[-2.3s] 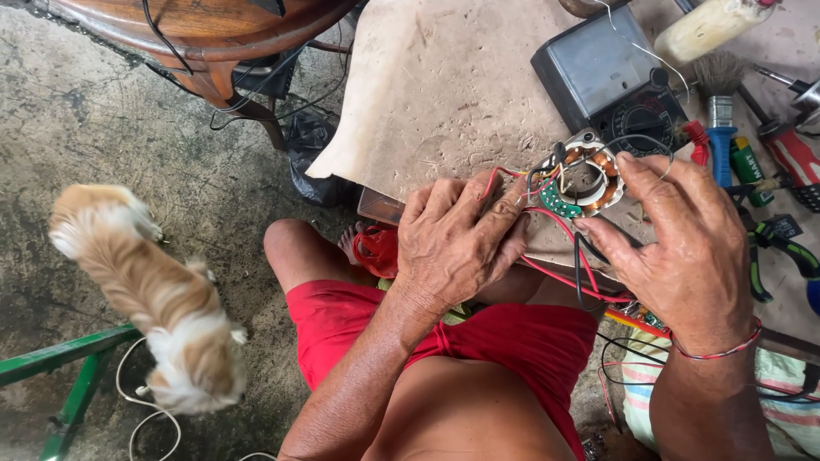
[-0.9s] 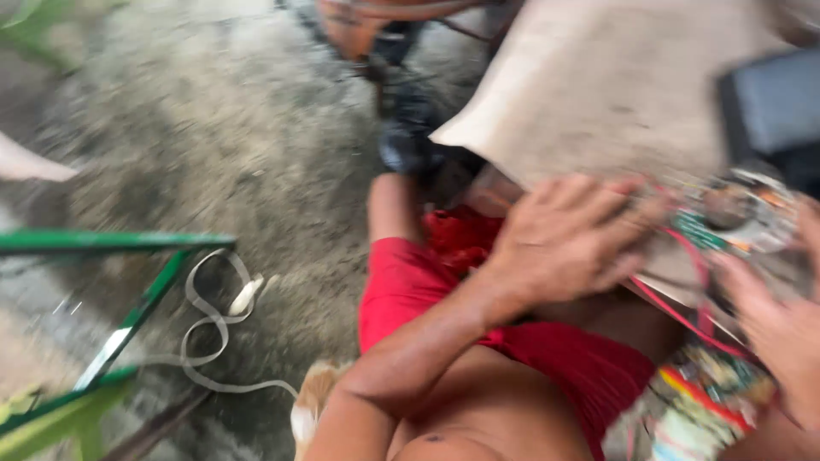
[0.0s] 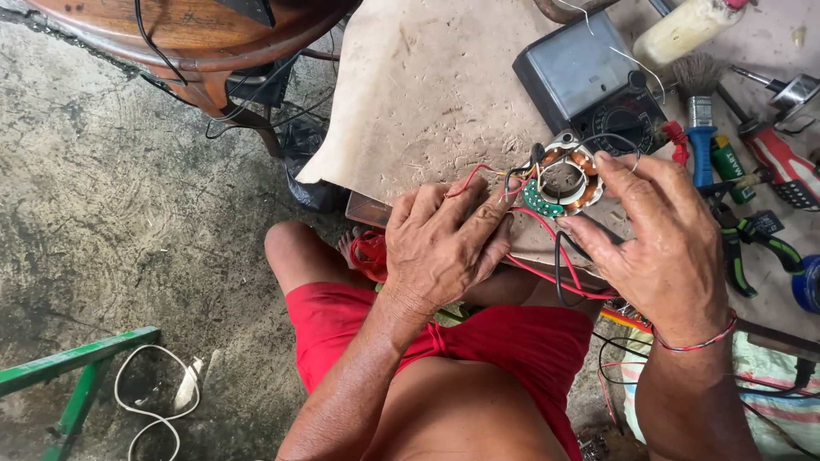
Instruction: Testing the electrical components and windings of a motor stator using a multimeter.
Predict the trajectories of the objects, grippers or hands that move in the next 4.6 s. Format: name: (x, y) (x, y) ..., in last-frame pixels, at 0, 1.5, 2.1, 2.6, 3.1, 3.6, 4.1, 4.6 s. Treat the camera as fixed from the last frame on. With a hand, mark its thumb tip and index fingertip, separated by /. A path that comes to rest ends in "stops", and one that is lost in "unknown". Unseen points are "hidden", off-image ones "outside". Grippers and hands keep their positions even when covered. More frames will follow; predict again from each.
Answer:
right hand: (566, 218)/(599, 158) (563, 214)/(598, 155) (564, 221)/(598, 149) (552, 222)/(592, 150) stops

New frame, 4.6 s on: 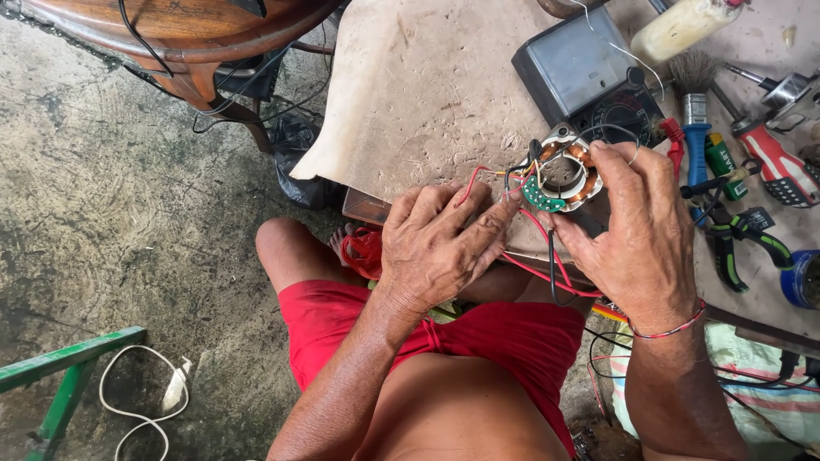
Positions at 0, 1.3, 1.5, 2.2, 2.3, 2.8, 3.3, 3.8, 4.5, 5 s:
motor stator with copper windings and wires: (561, 173) (560, 173) (560, 173) (561, 172) (560, 174) (573, 171) (616, 175) (627, 184) (620, 186) (634, 198)
left hand: (509, 228)/(519, 193) (508, 229)/(517, 191) (509, 230)/(517, 192) (509, 226)/(517, 188) (511, 224)/(516, 186) (517, 243)/(509, 182) (520, 255)/(512, 185) (522, 253)/(512, 187) (631, 271)/(562, 127) (642, 253)/(598, 153)
right hand: (551, 219)/(597, 146) (558, 217)/(592, 150) (558, 217)/(594, 147) (555, 217)/(594, 148) (559, 216)/(594, 149) (556, 206)/(616, 144) (617, 217)/(650, 161) (645, 228)/(671, 167) (642, 236)/(690, 179) (692, 264)/(706, 196)

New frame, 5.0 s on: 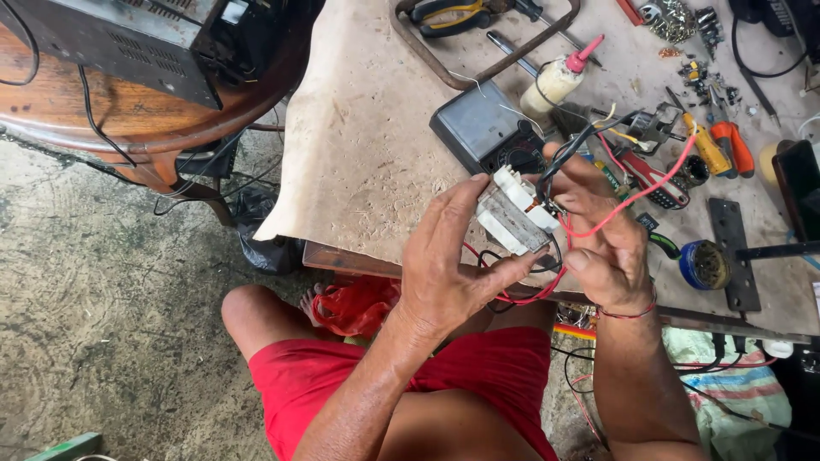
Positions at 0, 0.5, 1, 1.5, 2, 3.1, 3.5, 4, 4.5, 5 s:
motor stator with copper windings and wires: (519, 210) (516, 214) (516, 218) (506, 211) (495, 205) (484, 198) (487, 203) stops
left hand: (537, 252)/(485, 180) (534, 255)/(474, 190) (532, 260)/(474, 193) (519, 255)/(462, 189) (522, 245)/(454, 185) (518, 237)/(451, 179) (520, 241)/(455, 184) stops
right hand: (570, 253)/(564, 201) (562, 240)/(561, 201) (578, 219)/(566, 211) (565, 212)/(549, 206) (549, 193)/(540, 191) (558, 184)/(537, 181) (545, 192)/(536, 187) (540, 198)/(535, 190) (536, 206)/(539, 207) (538, 204)/(537, 199)

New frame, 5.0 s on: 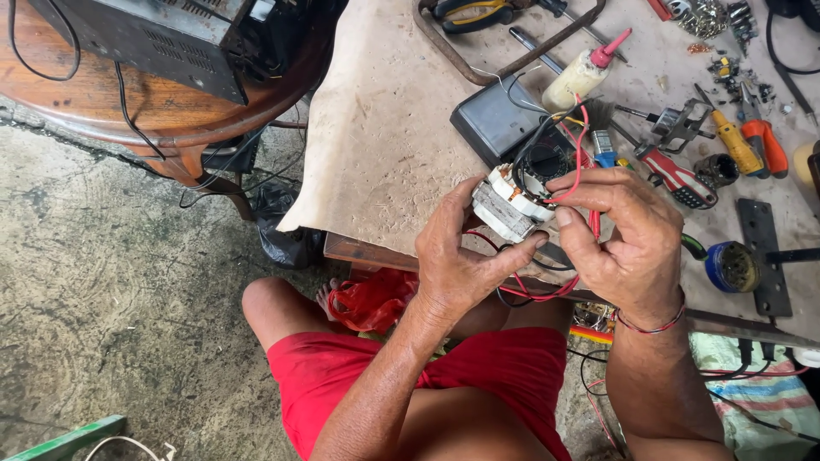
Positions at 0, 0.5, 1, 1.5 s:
motor stator with copper windings and wires: (514, 202) (513, 203) (507, 188) (484, 188)
left hand: (538, 238)/(483, 178) (539, 237)/(482, 177) (506, 229)/(489, 153) (455, 215)/(500, 149)
right hand: (564, 203)/(563, 197) (565, 200)/(562, 191) (552, 212)/(557, 204) (547, 246)/(556, 233)

